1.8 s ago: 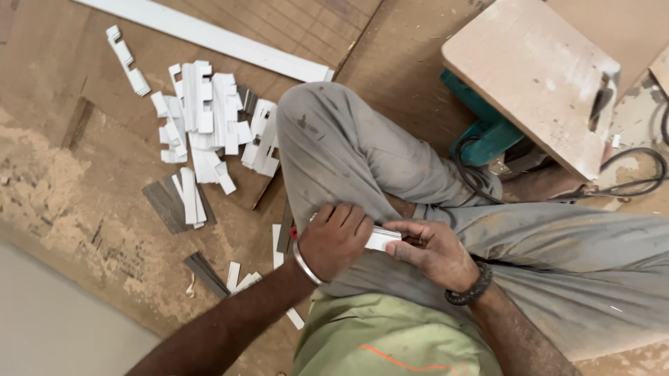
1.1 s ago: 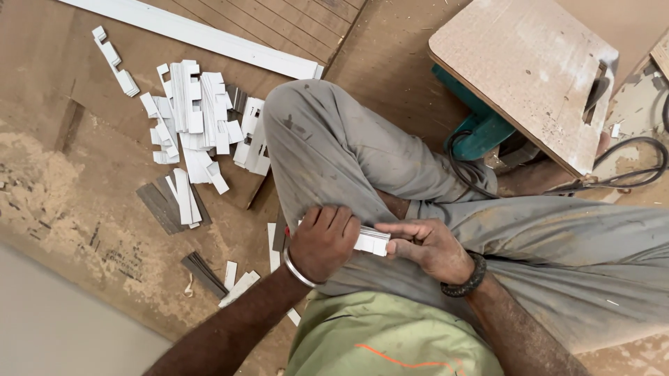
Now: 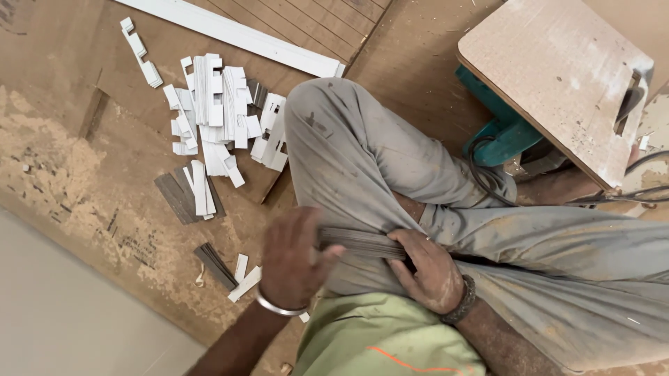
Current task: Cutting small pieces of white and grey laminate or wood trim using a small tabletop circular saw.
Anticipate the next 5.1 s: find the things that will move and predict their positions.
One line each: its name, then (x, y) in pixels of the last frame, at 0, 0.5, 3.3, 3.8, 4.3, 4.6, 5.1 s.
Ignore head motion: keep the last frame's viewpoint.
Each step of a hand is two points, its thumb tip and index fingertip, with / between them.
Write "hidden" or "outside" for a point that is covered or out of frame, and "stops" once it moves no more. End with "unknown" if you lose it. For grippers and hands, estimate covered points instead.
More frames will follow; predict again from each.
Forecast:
stack of white and grey laminate strips: (355, 242) (427, 287) (462, 273) (480, 290) (559, 280) outside (654, 45)
left hand: (350, 256)/(327, 213) (421, 280)/(422, 267) (469, 290)/(465, 273) (465, 291)/(469, 273) (537, 304)/(569, 252) outside (637, 33)/(645, 27)
right hand: (392, 262)/(393, 233) (450, 307)/(453, 266) unknown

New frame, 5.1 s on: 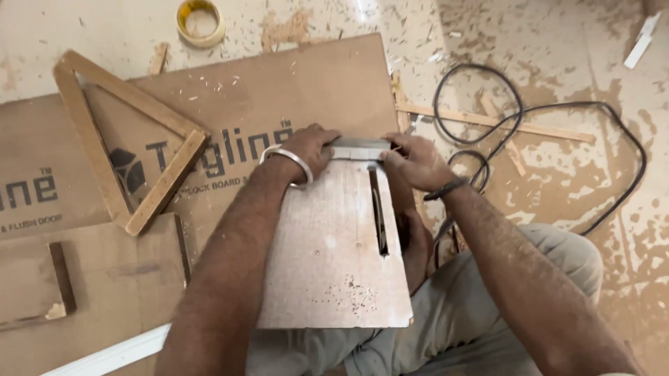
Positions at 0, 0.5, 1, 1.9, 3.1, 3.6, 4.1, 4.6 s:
stack of white and grey laminate strips: (349, 149) (341, 154) (336, 160) (338, 161) (341, 167) (342, 169) (343, 171) (346, 173)
left hand: (331, 153)/(336, 137) (323, 161)/(326, 145) (325, 171)/(322, 143) (329, 172)/(328, 151) (336, 179)/(327, 167) (337, 180)/(328, 175) (338, 183)/(331, 179) (340, 185)/(334, 178)
right hand: (385, 156)/(383, 144) (377, 156)/(376, 142) (367, 163)/(365, 143) (371, 158)/(368, 144) (376, 163)/(372, 151) (379, 164)/(374, 152) (379, 167)/(375, 155) (383, 171)/(379, 158)

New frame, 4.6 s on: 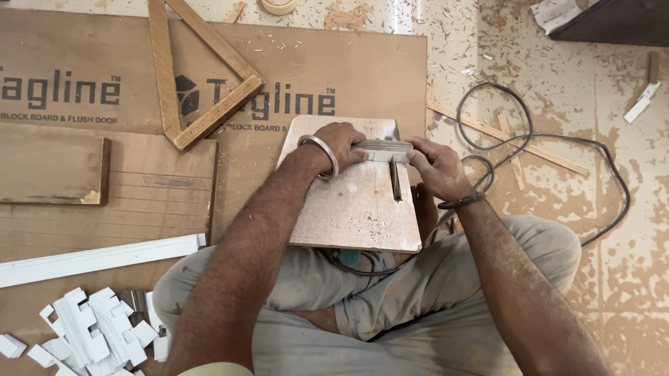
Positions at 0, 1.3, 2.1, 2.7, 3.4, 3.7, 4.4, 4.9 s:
stack of white and grey laminate strips: (374, 150) (380, 158) (387, 168) (389, 174) (374, 282) (325, 367) (266, 371) (278, 362)
left hand: (368, 157)/(362, 153) (371, 166)/(365, 160) (376, 175)/(372, 167) (378, 180)/(372, 171) (343, 295)/(352, 260) (296, 372)/(301, 358) outside/(240, 370) outside/(252, 361)
right hand: (409, 153)/(406, 144) (415, 164)/(412, 152) (423, 176)/(419, 165) (425, 184)/(422, 174) (418, 296)/(428, 272) (378, 369)/(388, 359) (307, 365)/(286, 344) (311, 369)/(298, 335)

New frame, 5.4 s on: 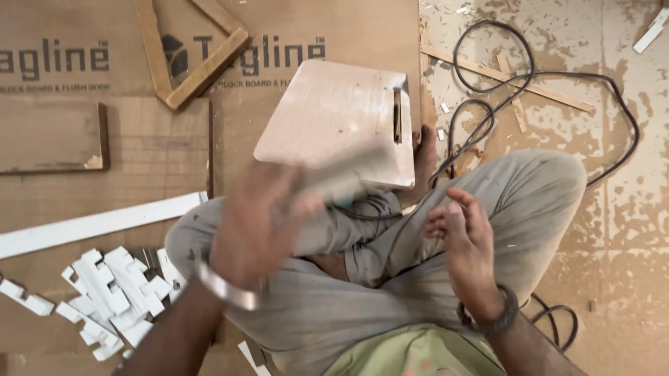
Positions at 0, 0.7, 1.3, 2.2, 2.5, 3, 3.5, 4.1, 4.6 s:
stack of white and grey laminate strips: (332, 182) (248, 74) (216, 88) (211, 91) (259, 34) (281, 48) (283, 55) stops
teal circular saw with plywood top: (343, 123) (331, 110) (305, 101) (280, 115) stops
left hand: (310, 198)/(305, 178) (243, 88)/(262, 89) (215, 107)/(232, 106) (204, 112)/(208, 108) (251, 41)/(247, 45) (274, 59)/(270, 56) (278, 64)/(272, 57) (277, 64)/(272, 58) (275, 67)/(271, 62)
right hand: (452, 207)/(448, 191) (401, 164)/(391, 181) (388, 139)/(380, 158) (394, 98)/(406, 121) (351, 6)/(355, 20) (307, 28)/(306, 26) (309, 32)/(307, 26) (312, 36)/(308, 28) (316, 38)/(311, 32)

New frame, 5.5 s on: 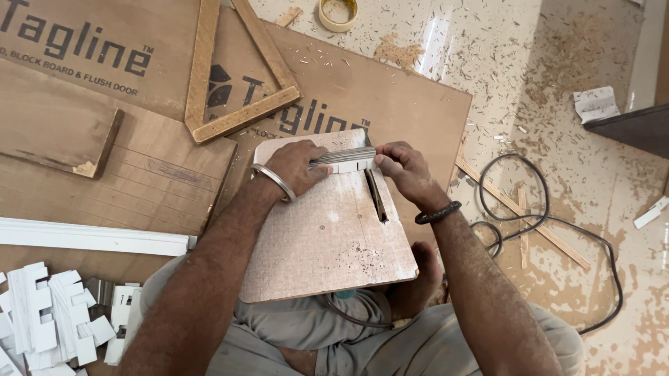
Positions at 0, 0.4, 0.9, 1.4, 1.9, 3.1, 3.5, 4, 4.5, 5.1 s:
stack of white and grey laminate strips: (337, 161) (338, 162) (340, 161) (341, 160) (341, 165) (342, 165) (343, 167) (342, 167) (342, 169) (343, 173)
left hand: (330, 170)/(324, 154) (331, 170)/(325, 154) (331, 171)/(325, 154) (332, 170)/(327, 155) (332, 174)/(329, 160) (333, 174)/(328, 158) (333, 175)/(327, 158) (332, 176)/(327, 158) (334, 177)/(330, 162) (335, 182)/(328, 168)
right hand: (378, 159)/(375, 156) (379, 158)/(376, 153) (380, 158)/(375, 154) (381, 157)/(375, 155) (381, 164)/(375, 161) (378, 151)/(380, 162) (378, 152)/(381, 164) (378, 153)/(383, 166) (381, 154)/(386, 169) (383, 159)/(389, 173)

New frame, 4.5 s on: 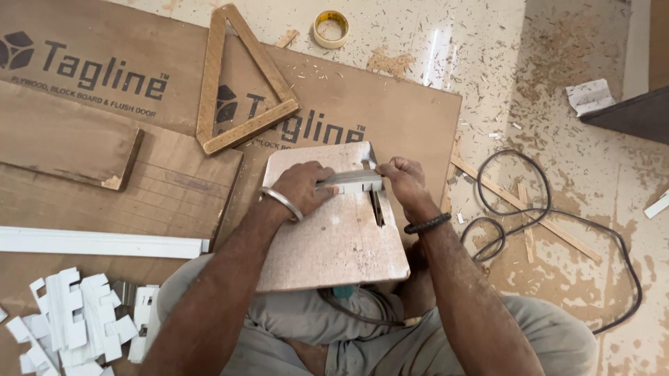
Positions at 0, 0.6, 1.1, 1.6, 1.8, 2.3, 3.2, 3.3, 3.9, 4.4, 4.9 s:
stack of white and grey laminate strips: (343, 183) (344, 187) (345, 190) (346, 195) (347, 201) (347, 223) (379, 254) (378, 246) (338, 156) (339, 163) (340, 166)
left hand: (335, 191)/(331, 177) (336, 195)/(329, 183) (337, 198)/(330, 186) (337, 204)/(331, 190) (337, 210)/(332, 194) (335, 235)/(331, 214) (362, 271)/(356, 237) (363, 264)/(356, 230) (333, 162)/(328, 148) (334, 169)/(329, 160) (334, 172)/(329, 160)
right hand: (380, 167)/(386, 180) (382, 171)/(388, 184) (384, 173)/(385, 185) (387, 180)/(389, 191) (388, 186)/(389, 197) (390, 208)/(399, 222) (437, 269)/(434, 233) (439, 265)/(436, 229) (376, 154)/(374, 145) (373, 161)/(371, 154) (376, 165)/(371, 158)

